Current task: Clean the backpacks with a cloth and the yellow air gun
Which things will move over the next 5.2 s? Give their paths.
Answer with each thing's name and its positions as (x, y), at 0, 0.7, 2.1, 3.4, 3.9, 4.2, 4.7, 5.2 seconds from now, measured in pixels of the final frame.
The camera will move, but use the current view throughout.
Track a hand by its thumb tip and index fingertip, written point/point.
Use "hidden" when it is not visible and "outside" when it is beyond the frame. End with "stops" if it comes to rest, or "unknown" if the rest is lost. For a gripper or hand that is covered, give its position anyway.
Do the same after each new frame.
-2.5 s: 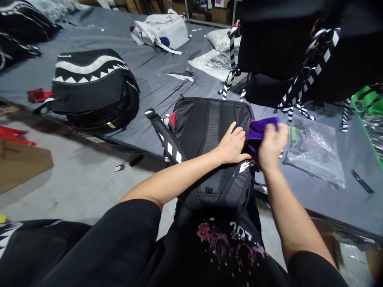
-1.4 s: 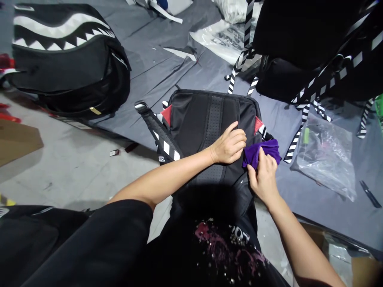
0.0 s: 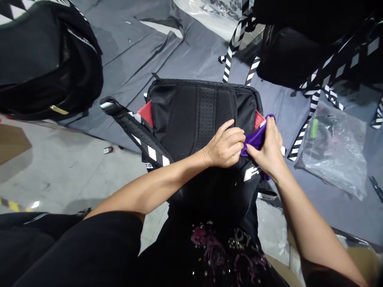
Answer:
black backpack with striped straps: (205, 143) (203, 145) (208, 155) (210, 158) (202, 155) (201, 153) (202, 145) (203, 142)
purple cloth: (257, 139) (255, 143) (307, 146) hidden (262, 137) (262, 145) (274, 133) (262, 137)
left hand: (239, 151)/(242, 150) (240, 151)/(241, 150) (242, 154)/(245, 151) (245, 136)/(237, 131) (243, 135)/(238, 132) stops
right hand: (247, 145)/(269, 116) (243, 143)/(264, 113) (343, 137)/(319, 135) unknown

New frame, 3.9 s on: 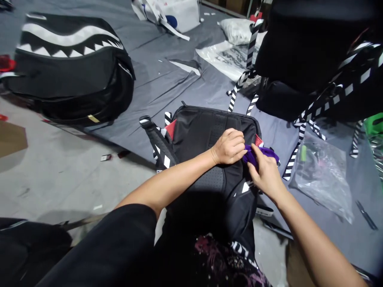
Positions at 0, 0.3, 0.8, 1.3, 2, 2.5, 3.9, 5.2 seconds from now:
black backpack with striped straps: (211, 166) (209, 164) (210, 157) (211, 155) (210, 152) (212, 152) (216, 151) outside
purple cloth: (260, 155) (260, 161) (269, 152) (260, 155) (259, 154) (257, 159) (266, 169) (371, 226)
left hand: (245, 152)/(241, 149) (244, 152)/(239, 150) (245, 150)/(240, 150) (244, 151)/(241, 150) (246, 153)/(239, 150) (246, 153)/(239, 150) (245, 154)/(235, 153) outside/(271, 253)
right hand: (246, 162)/(248, 143) (250, 167)/(250, 149) (279, 140)/(289, 135) (243, 164)/(242, 146) (246, 169)/(249, 150) (246, 171)/(251, 152) (270, 176)/(275, 169) (298, 245)/(305, 213)

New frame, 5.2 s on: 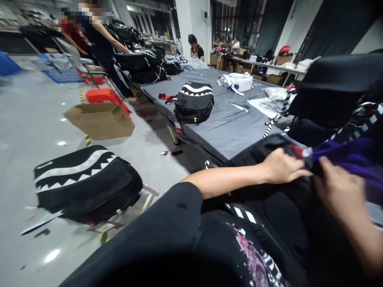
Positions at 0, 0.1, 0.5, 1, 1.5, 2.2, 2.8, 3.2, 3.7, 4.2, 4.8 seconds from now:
black backpack with striped straps: (281, 199) (279, 196) (279, 182) (282, 196) (283, 188) (282, 179) (277, 181) (276, 185) (276, 184) (277, 180) (277, 178)
purple cloth: (344, 156) (313, 165) (312, 152) (307, 163) (306, 162) (307, 162) (301, 160) (302, 160) (302, 161) (300, 159) (297, 155)
left hand: (315, 177)/(295, 170) (287, 179)/(281, 173) (289, 160)/(312, 146) (284, 163)/(304, 150) (283, 164)/(303, 149) (287, 157)/(306, 153) (281, 158)/(296, 144) (283, 157)/(294, 146) (280, 157)/(295, 147) (280, 157)/(291, 145) (280, 152)/(289, 146)
right hand: (312, 178)/(316, 165) (308, 177)/(310, 166) (312, 166)/(315, 160) (293, 171)/(289, 170) (299, 171)/(296, 168) (299, 171)/(296, 166) (289, 160)/(288, 162) (288, 160)/(287, 162) (286, 161)/(285, 164) (296, 170)/(292, 167) (282, 167)/(281, 166)

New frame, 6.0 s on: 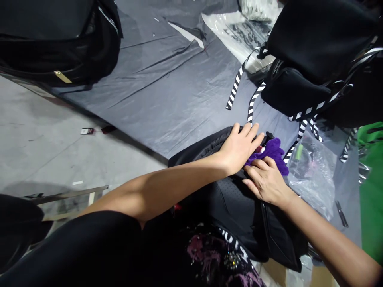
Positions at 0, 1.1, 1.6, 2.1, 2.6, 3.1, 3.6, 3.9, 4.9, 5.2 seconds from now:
black backpack with striped straps: (237, 199) (239, 193) (238, 197) (236, 219) (239, 214) (237, 216) (234, 213) (234, 212) (231, 210) (230, 211)
purple cloth: (270, 155) (287, 162) (268, 158) (268, 168) (262, 162) (271, 157) (268, 158) (269, 159) (264, 156) (264, 155)
left hand: (249, 147)/(263, 133) (244, 150)/(264, 133) (247, 148)/(264, 133) (224, 170)/(262, 122) (224, 159)/(262, 130) (231, 150)/(256, 129) (229, 153)/(253, 125) (228, 153)/(249, 120) (223, 152)/(247, 121) (223, 151)/(246, 121)
right hand: (243, 179)/(244, 170) (310, 163)/(311, 159) (243, 176)/(244, 170) (228, 189)/(232, 184) (230, 181)/(232, 178) (238, 158)/(246, 157) (234, 153)/(239, 154) (236, 153)/(240, 155) (225, 175)/(228, 164) (224, 172)/(227, 164)

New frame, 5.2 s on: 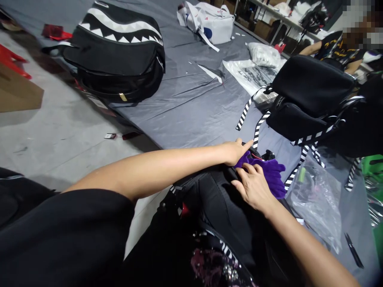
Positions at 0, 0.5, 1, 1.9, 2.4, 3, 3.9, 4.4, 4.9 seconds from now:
black backpack with striped straps: (236, 218) (237, 219) (236, 214) (230, 207) (235, 204) (239, 211) (236, 202) (234, 199) (240, 219)
purple cloth: (268, 173) (269, 175) (269, 176) (268, 177) (322, 142) (278, 152) stops
left hand: (234, 164)/(254, 142) (234, 163)/(255, 142) (236, 164)/(254, 142) (234, 165)/(256, 143) (233, 166)/(257, 143) (237, 165)/(257, 144) (237, 170)/(258, 143) (237, 174)/(258, 143) (254, 172)/(267, 151)
right hand: (234, 181)/(236, 176) (233, 178)/(236, 176) (233, 175)/(236, 177) (236, 175)/(239, 178) (341, 154)/(351, 139) (310, 226)/(306, 220) unknown

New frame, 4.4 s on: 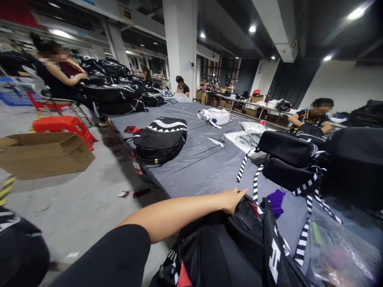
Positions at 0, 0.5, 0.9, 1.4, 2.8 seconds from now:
black backpack with striped straps: (235, 255) (240, 280) outside outside (225, 256)
small black and pink card: hidden hidden (264, 249) (249, 252) hidden
left hand: (233, 219)/(248, 189) (246, 214)/(254, 194) (268, 265)/(257, 264) (236, 240)/(246, 244) (222, 231)/(218, 197)

